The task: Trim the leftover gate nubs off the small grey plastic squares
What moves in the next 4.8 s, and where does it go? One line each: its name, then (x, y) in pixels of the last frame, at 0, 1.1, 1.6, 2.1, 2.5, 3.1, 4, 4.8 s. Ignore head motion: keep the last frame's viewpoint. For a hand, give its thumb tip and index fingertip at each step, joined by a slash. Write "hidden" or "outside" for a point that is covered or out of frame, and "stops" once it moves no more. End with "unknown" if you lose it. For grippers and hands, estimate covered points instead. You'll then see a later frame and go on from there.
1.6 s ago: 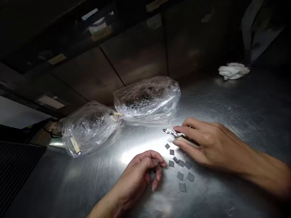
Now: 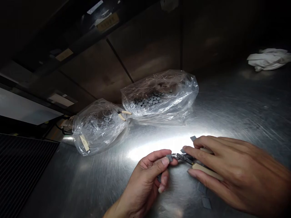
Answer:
left hand: (170, 158)/(171, 151) (172, 158)/(174, 158) (171, 158)/(172, 157) (171, 159)/(170, 151) (175, 161)/(174, 152) stops
right hand: (194, 165)/(183, 150) (194, 165)/(181, 154) (194, 165)/(182, 155) (195, 166)/(186, 161) (193, 166)/(189, 162) (192, 168)/(188, 164) (193, 167)/(188, 161) (200, 169)/(192, 161)

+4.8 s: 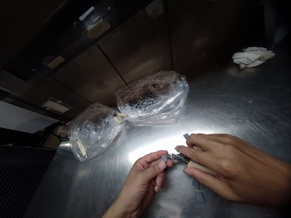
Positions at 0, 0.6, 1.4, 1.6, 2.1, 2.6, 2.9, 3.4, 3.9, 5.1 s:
flush cutters with cream handles: (184, 159) (184, 164) (183, 167) (183, 167) (184, 169) (184, 166) (185, 157) (184, 158) (183, 162) (182, 162)
small grey plastic square: (165, 159) (166, 161) (166, 163) (166, 164) (167, 165) (167, 164) (164, 161) (159, 161) (158, 159) (164, 162)
handful of grey plastic squares: (155, 179) (157, 166) (156, 167) (156, 167) (156, 168) (156, 168) (155, 170) (153, 172) (152, 174) (156, 180)
left hand: (168, 160)/(168, 152) (172, 166)/(169, 154) (173, 169)/(168, 156) (173, 170)/(168, 157) (175, 173)/(169, 159) (175, 170)/(170, 158) (168, 162)/(167, 156) (165, 161)/(160, 161) (158, 152)/(162, 154) (161, 155)/(170, 161)
right hand: (190, 165)/(184, 158) (190, 171)/(178, 157) (190, 172)/(189, 170) (191, 176)/(188, 172) (190, 176)/(193, 175) (190, 173)/(189, 174) (190, 164)/(183, 157) (192, 166)/(179, 151) (191, 170)/(177, 153) (187, 169)/(176, 155)

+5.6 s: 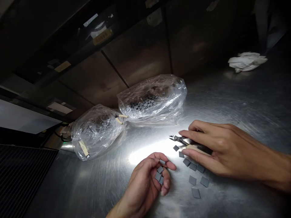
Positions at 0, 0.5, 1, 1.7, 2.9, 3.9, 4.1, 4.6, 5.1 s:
flush cutters with cream handles: (184, 142) (188, 137) (185, 143) (180, 158) stops
small grey plastic square: (176, 148) (178, 148) (163, 150) (163, 156) stops
handful of grey plastic squares: (159, 176) (157, 171) (155, 166) hidden hidden (157, 174) (157, 173) hidden hidden
left hand: (161, 157)/(168, 162) (180, 152)/(181, 144) (165, 152)/(165, 147) (164, 155)/(170, 152) (164, 156)/(170, 154) (165, 155)/(170, 152) stops
right hand: (188, 148)/(182, 139) (191, 142)/(189, 135) (188, 149)/(183, 140) (183, 162)/(175, 150) (182, 162)/(176, 156) (183, 164)/(179, 159) (182, 164)/(180, 159) (181, 164)/(176, 157) (183, 164)/(178, 161)

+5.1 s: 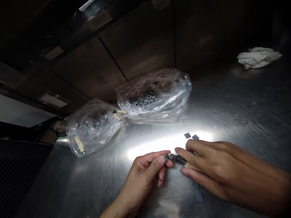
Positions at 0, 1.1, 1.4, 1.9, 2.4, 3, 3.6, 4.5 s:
flush cutters with cream handles: (181, 160) (183, 157) (184, 160) (184, 163) (184, 163) (185, 164) (185, 164) (188, 151)
right hand: (187, 166)/(181, 162) (189, 164)/(182, 156) (189, 168)/(184, 162) (190, 170)/(184, 164) (191, 171)/(186, 166) (191, 172)/(183, 164) (191, 171)/(186, 168) (192, 160)/(184, 153)

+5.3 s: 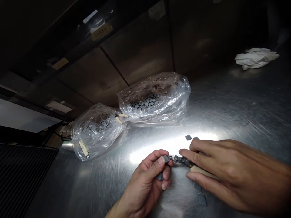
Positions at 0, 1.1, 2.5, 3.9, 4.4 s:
flush cutters with cream handles: (186, 162) (182, 167) (183, 169) (196, 131) (199, 133)
small grey plastic square: (165, 159) (167, 162) (167, 163) (169, 162) (171, 169)
handful of grey plastic squares: (160, 176) (160, 178) (159, 179) (160, 178) (162, 184)
left hand: (165, 158)/(168, 154) (167, 159)/(172, 157) (168, 159)/(173, 158) (169, 161)/(172, 156) (173, 162)/(176, 169)
right hand: (194, 172)/(183, 161) (190, 176)/(182, 169) (190, 180)/(181, 171) (197, 139)/(192, 137) (201, 139)/(198, 138)

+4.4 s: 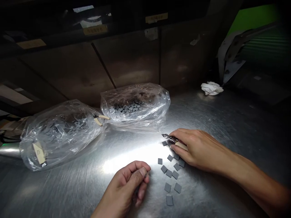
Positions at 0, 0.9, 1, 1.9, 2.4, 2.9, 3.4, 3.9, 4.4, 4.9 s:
flush cutters with cream handles: (173, 140) (163, 167) (163, 165) (164, 153) (164, 155) (161, 166) (158, 168) stops
small grey plastic square: (147, 173) (152, 178) (151, 176) (146, 169) (146, 169) stops
handful of grey plastic squares: (137, 189) (139, 202) (138, 199) (136, 193) (136, 189) (133, 190) stops
left hand: (150, 166)/(151, 173) (153, 176)/(153, 182) (152, 175)/(152, 177) (146, 167)/(149, 168) (146, 168)/(149, 160) (145, 167)/(143, 164) (148, 168)/(150, 162) stops
right hand: (174, 145)/(172, 144) (152, 174)/(160, 185) (154, 171)/(161, 181) (167, 162)/(153, 144) (166, 165)/(155, 150) (166, 172)/(160, 168) (163, 173)/(155, 170) (163, 175)/(153, 168) (164, 174)/(152, 167) (164, 175)/(155, 169)

